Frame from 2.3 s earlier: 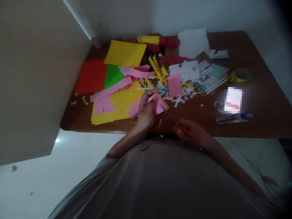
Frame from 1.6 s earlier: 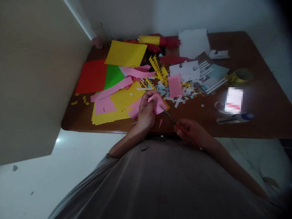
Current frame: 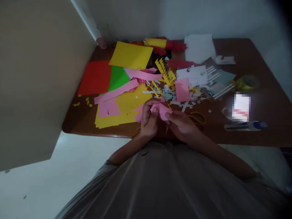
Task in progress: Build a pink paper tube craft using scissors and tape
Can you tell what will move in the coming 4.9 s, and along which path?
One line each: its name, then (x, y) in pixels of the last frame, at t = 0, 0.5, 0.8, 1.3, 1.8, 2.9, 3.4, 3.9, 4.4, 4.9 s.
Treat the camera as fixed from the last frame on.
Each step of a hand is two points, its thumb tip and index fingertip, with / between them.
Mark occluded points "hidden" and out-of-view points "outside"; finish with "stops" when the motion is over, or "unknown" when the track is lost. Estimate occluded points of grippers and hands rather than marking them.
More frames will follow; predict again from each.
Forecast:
small curled pink paper piece: (162, 112) (157, 110) (159, 120) (167, 113) (176, 102) (172, 100) (172, 101) (173, 103) (174, 99) (175, 100)
pink paper tube with blue band: (140, 116) (140, 116) (140, 116) (140, 116) (155, 104) (155, 107) (155, 109) (159, 112) (162, 120) (163, 122)
right hand: (163, 113)/(167, 120) (171, 106)/(170, 109) (157, 112)/(155, 107) (167, 108)/(166, 107) (182, 95)/(179, 93) (177, 95)/(178, 95) (178, 94)/(181, 95) (178, 94)/(180, 94) (179, 95)/(176, 88) (181, 91)/(177, 90)

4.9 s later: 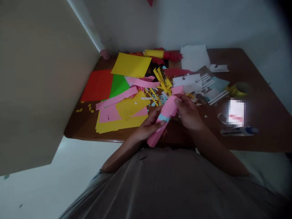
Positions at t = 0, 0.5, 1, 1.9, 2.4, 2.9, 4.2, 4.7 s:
small curled pink paper piece: (170, 106) (176, 106) (178, 104) (176, 104) (169, 103) (165, 101) (168, 102) (161, 105)
pink paper tube with blue band: (159, 128) (165, 122) (166, 122) (165, 121) (162, 127) (159, 121) (154, 110) (148, 111)
left hand: (165, 122)/(165, 106) (169, 126)/(168, 108) (171, 129)/(170, 108) (172, 129)/(166, 105) (166, 121)/(162, 105) (164, 119)/(160, 105) (158, 115)/(164, 101) (152, 115)/(156, 101)
right hand: (175, 99)/(173, 97) (163, 111)/(162, 109) (166, 111)/(165, 109) (164, 112)/(164, 109) (160, 117)/(161, 109) (168, 106)/(166, 106) (166, 108)/(165, 109) (196, 116)/(190, 110)

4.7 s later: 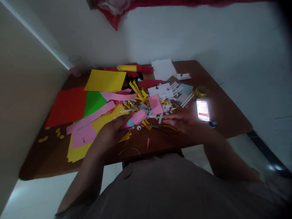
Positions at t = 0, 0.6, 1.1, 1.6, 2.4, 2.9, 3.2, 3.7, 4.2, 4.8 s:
yellow tape roll: (202, 92) (204, 90) (222, 104) (151, 144) (160, 141) (167, 146) (162, 147) (154, 139) (161, 139) (156, 157)
left hand: (131, 129)/(133, 114) (130, 124)/(133, 113) (126, 126)/(130, 114) (137, 140)/(150, 130) (152, 143)/(161, 136) (165, 152)/(167, 143) (162, 152)/(163, 143) (155, 143)/(153, 131) (158, 150)/(159, 140) (150, 156)/(152, 154)
right hand: (168, 122)/(163, 117) (202, 90)/(204, 88) (232, 115)/(233, 109) (163, 150)/(161, 136) (162, 149)/(162, 147) (168, 151)/(166, 149) (162, 153)/(158, 131) (157, 147)/(150, 138) (156, 148)/(158, 125) (163, 160)/(159, 152)

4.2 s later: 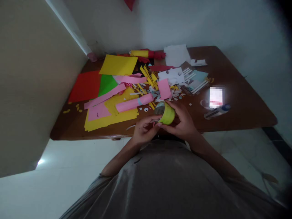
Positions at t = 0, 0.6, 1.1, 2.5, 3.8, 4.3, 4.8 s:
yellow tape roll: (165, 113) (160, 125) (158, 135) (153, 128) (155, 140) (155, 135) (146, 119)
left hand: (162, 124)/(163, 117) (153, 123)/(155, 127) unknown
right hand: (160, 124)/(164, 101) (166, 132)/(162, 119) (168, 138)/(162, 131) (164, 131)/(162, 132) (166, 141)/(165, 143) (164, 137)/(163, 140) (157, 129)/(155, 126)

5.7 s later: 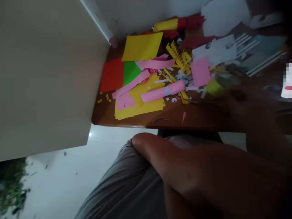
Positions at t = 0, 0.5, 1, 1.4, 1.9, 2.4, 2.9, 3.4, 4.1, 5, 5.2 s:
small curled pink paper piece: (177, 88) (177, 88) (177, 88) (176, 87) (177, 75) (177, 74) (176, 71) (178, 70) (177, 76) (175, 78) (175, 78)
pink paper tube with blue band: (157, 94) (157, 94) (157, 94) (164, 92) (162, 96) (165, 98) (166, 95) (166, 95) (167, 100) (169, 103) (168, 103)
yellow tape roll: (222, 84) (195, 60) (181, 62) (180, 60) stops
right hand: (220, 93)/(223, 92) (197, 64)/(198, 62) (183, 73)/(181, 67) (176, 94)/(171, 84) (180, 75)/(177, 69) (181, 75)/(179, 67) (176, 80)/(176, 77) (176, 79)/(175, 79) (175, 83)/(175, 81) (174, 87)/(173, 81) (173, 88)/(172, 81)

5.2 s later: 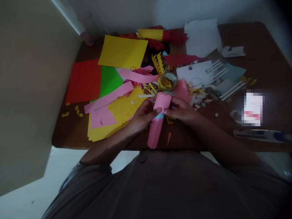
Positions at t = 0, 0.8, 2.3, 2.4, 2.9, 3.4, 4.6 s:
left hand: (162, 109)/(160, 101) (160, 106)/(160, 99) (162, 109)/(158, 103) (161, 109)/(157, 103) (162, 107)/(157, 103) (165, 110)/(154, 104) (157, 104)/(161, 105)
right hand: (161, 114)/(159, 102) (161, 111)/(160, 101) (162, 109)/(163, 101) (162, 109)/(163, 101) (159, 110)/(161, 106) (158, 109)/(162, 116) (165, 109)/(162, 110)

